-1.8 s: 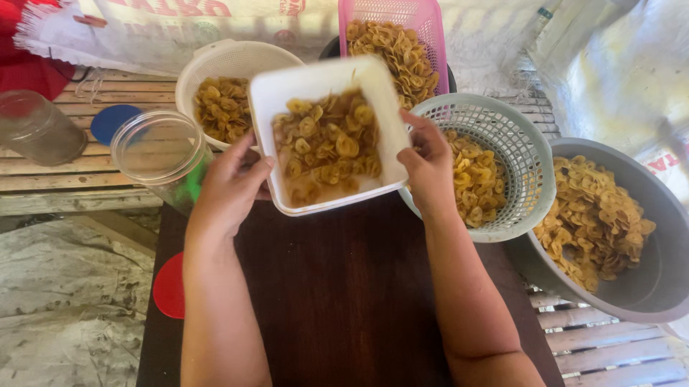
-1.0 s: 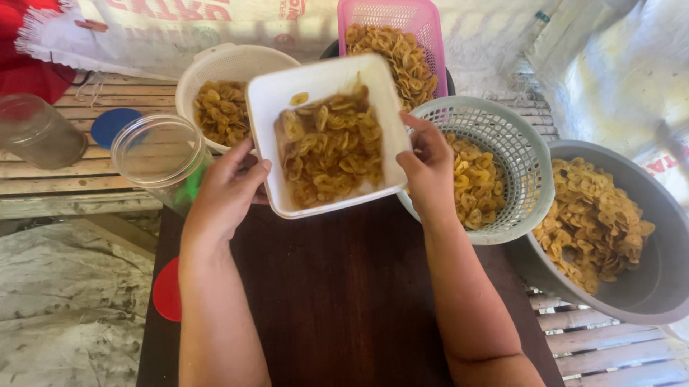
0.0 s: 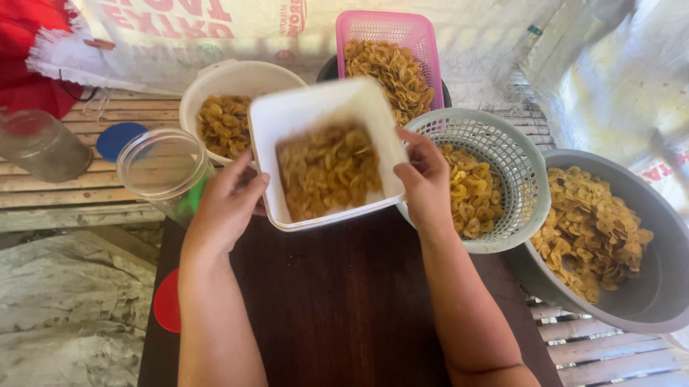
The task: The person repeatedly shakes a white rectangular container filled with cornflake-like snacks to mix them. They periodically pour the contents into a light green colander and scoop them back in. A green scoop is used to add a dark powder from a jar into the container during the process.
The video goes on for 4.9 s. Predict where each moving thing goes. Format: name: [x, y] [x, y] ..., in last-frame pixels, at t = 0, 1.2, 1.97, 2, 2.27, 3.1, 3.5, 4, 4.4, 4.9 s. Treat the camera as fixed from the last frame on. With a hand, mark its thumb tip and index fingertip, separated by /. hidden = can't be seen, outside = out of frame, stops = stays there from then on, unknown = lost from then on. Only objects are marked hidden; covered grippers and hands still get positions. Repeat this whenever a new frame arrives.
white square plastic cracker tub: [328, 154] [327, 147] [327, 148] [326, 150] [328, 151] [323, 151] [325, 176] [323, 171] [326, 147] [327, 170]
left hand: [267, 177]/[262, 149] [271, 177]/[266, 147] [271, 178]/[266, 152] [270, 176]/[265, 148] [272, 179]/[271, 160] [266, 179]/[264, 161] [268, 182]/[268, 174] [266, 177]/[268, 169] [263, 175]/[261, 152] [274, 189]/[274, 176]

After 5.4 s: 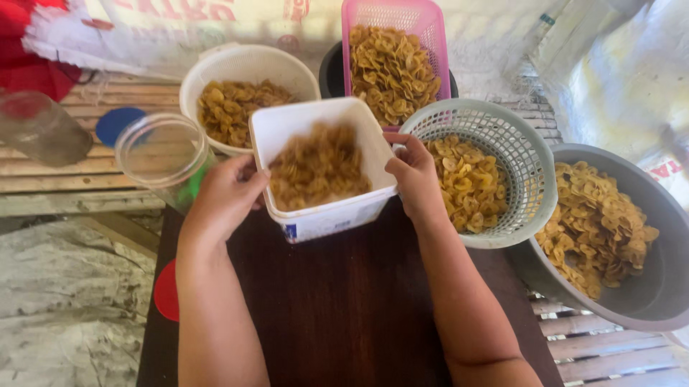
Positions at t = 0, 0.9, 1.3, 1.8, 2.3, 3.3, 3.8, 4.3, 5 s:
white square plastic cracker tub: [324, 169] [328, 155] [330, 128] [330, 128] [331, 146] [330, 162] [328, 141] [324, 132] [326, 160]
left hand: [270, 173]/[269, 161] [270, 171]/[269, 150] [266, 160]/[262, 132] [263, 164]/[257, 134] [274, 168]/[271, 143] [275, 169]/[277, 146] [273, 170]/[270, 141] [266, 171]/[260, 138] [268, 175]/[270, 157]
right hand: [390, 164]/[388, 131] [396, 159]/[396, 121] [402, 160]/[403, 123] [403, 158]/[406, 118] [400, 156]/[399, 120] [398, 161]/[397, 127] [399, 160]/[399, 126] [397, 160]/[399, 124] [392, 159]/[391, 126]

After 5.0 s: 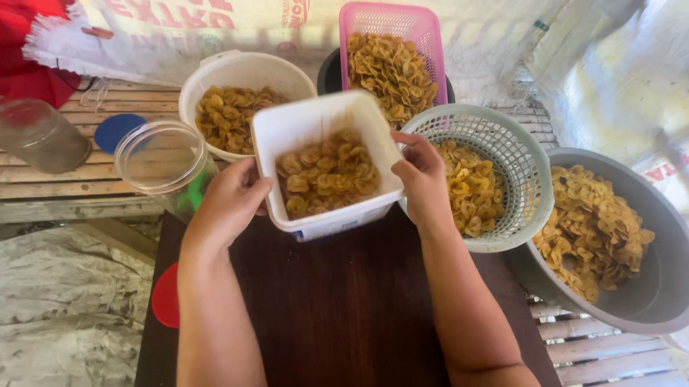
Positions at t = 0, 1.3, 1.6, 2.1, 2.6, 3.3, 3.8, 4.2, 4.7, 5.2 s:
white square plastic cracker tub: [327, 164] [329, 162] [329, 157] [328, 160] [329, 159] [334, 134] [335, 139] [333, 162] [333, 135] [334, 130]
left hand: [270, 179]/[272, 162] [274, 168]/[276, 155] [274, 170]/[275, 153] [276, 170]/[275, 160] [274, 168]/[278, 159] [270, 164]/[269, 143] [273, 165]/[272, 145] [277, 166]/[283, 158] [275, 167]/[272, 145] [270, 165]/[267, 141]
right hand: [393, 164]/[392, 131] [394, 166]/[394, 133] [392, 163]/[393, 131] [395, 165]/[396, 133] [399, 166]/[399, 133] [403, 162]/[407, 129] [403, 160]/[406, 126] [400, 165]/[400, 134] [404, 164]/[406, 130] [404, 160]/[407, 127]

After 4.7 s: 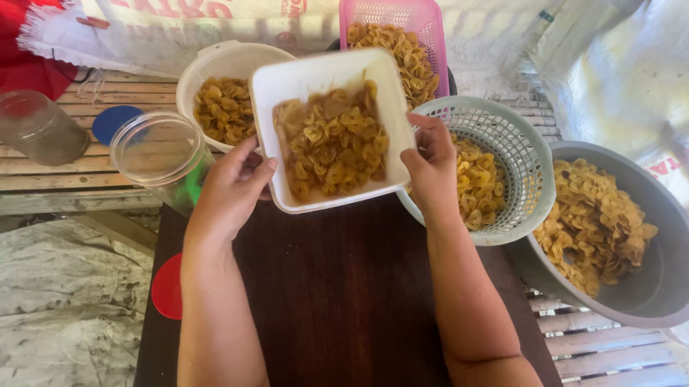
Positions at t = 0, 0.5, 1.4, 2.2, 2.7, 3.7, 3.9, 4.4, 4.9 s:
white square plastic cracker tub: [333, 131] [333, 126] [328, 147] [332, 128] [333, 123] [332, 140] [332, 161] [329, 137] [335, 126]
left hand: [273, 163]/[271, 141] [269, 162]/[266, 137] [272, 161]/[273, 141] [271, 159]/[267, 131] [268, 161]/[265, 135] [274, 168]/[275, 153] [278, 169]/[281, 160] [274, 164]/[273, 148] [275, 165]/[271, 143]

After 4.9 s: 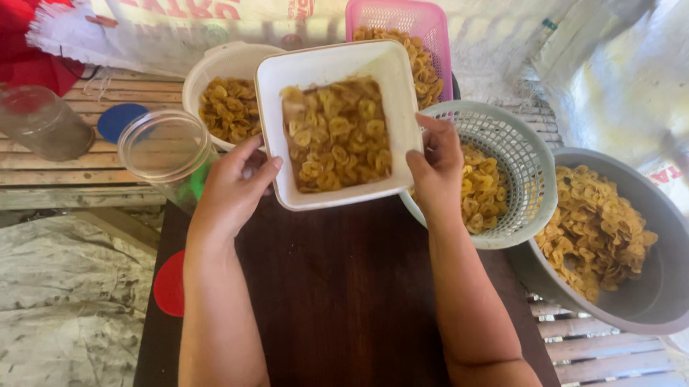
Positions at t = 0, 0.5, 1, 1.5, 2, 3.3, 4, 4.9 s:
white square plastic cracker tub: [339, 125] [337, 122] [338, 140] [336, 160] [349, 137] [562, 105] [569, 91] [557, 112]
left hand: [279, 163]/[275, 141] [273, 159]/[270, 135] [280, 162]/[281, 144] [283, 165]/[287, 157] [294, 169]/[291, 155] [412, 175]/[404, 155] [411, 177]/[407, 160] [406, 173]/[407, 154]
right hand: [408, 159]/[413, 126] [408, 153]/[415, 121] [405, 156]/[409, 126] [400, 160]/[400, 129] [415, 145]/[429, 111] [575, 153]/[556, 126] [576, 155]/[556, 130] [548, 168]/[539, 151]

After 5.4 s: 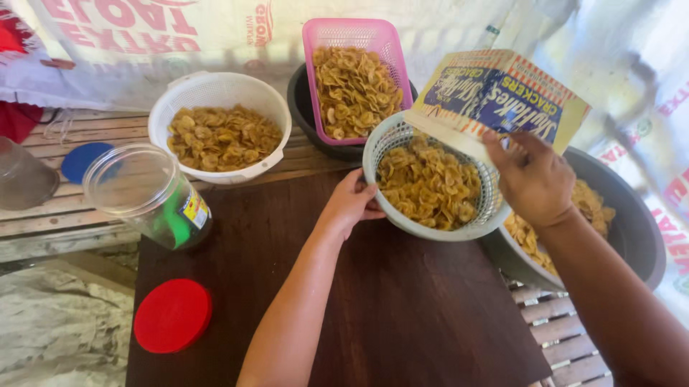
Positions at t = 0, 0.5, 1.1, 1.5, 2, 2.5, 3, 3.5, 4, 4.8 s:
white square plastic cracker tub: [497, 105] [499, 100] [510, 91] [399, 85] [294, 189] [287, 197] [290, 194] stops
handful of banana chips: hidden hidden hidden hidden hidden hidden hidden [505, 211] [505, 205] [531, 200]
left hand: [376, 179]/[374, 164] [376, 179]/[376, 164] [373, 178]/[372, 162] [265, 151]/[243, 128] [240, 192]/[234, 189] [236, 196]/[230, 191] [238, 193]/[234, 188] [236, 191]/[229, 186] [238, 190]/[231, 185] [240, 190]/[235, 183]
right hand: [502, 147]/[484, 137] [521, 148]/[497, 130] [548, 148]/[542, 107] [461, 114]/[484, 58] [358, 176]/[358, 149] [491, 199]/[500, 186] [498, 207]/[520, 223] [489, 217]/[507, 208] [485, 215]/[499, 203] [528, 200]/[529, 198]

